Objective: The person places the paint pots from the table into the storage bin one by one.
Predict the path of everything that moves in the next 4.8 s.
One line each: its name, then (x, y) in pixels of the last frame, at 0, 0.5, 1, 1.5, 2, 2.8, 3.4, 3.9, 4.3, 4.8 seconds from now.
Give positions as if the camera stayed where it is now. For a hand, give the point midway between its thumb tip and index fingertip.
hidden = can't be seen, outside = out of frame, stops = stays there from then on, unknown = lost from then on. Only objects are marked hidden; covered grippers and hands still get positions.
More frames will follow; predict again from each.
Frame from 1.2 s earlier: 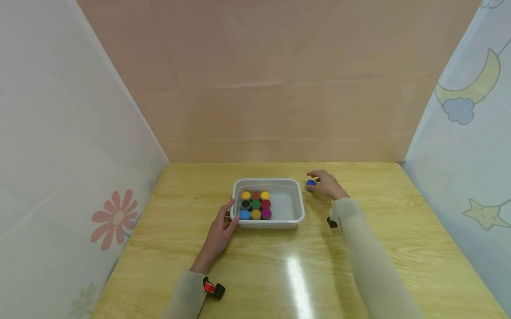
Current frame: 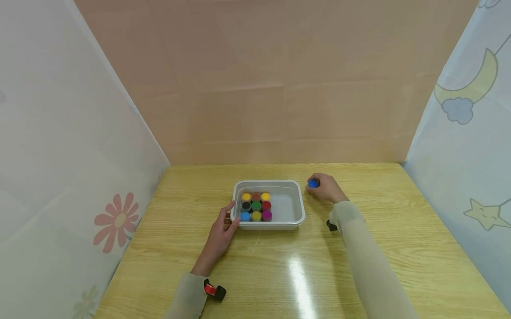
blue-lidded paint pot: (313, 184) (313, 179) (311, 178) (309, 177) (305, 178) (289, 184) (282, 187) (277, 190) stops
right hand: (313, 186) (311, 180) (310, 178) (308, 177) (304, 178) (290, 182) (282, 188) (277, 191) stops

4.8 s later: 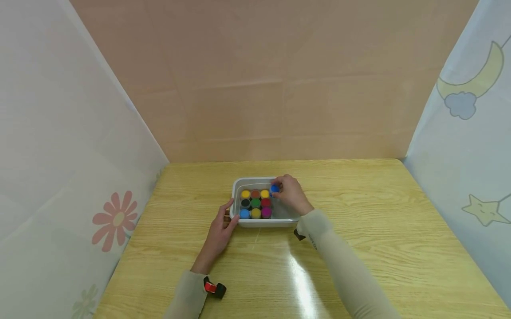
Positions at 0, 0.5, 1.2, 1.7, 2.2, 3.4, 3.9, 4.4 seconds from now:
right hand: (275, 191) (277, 192) (276, 195) (276, 195) (276, 195) (298, 197) (301, 200) (302, 200)

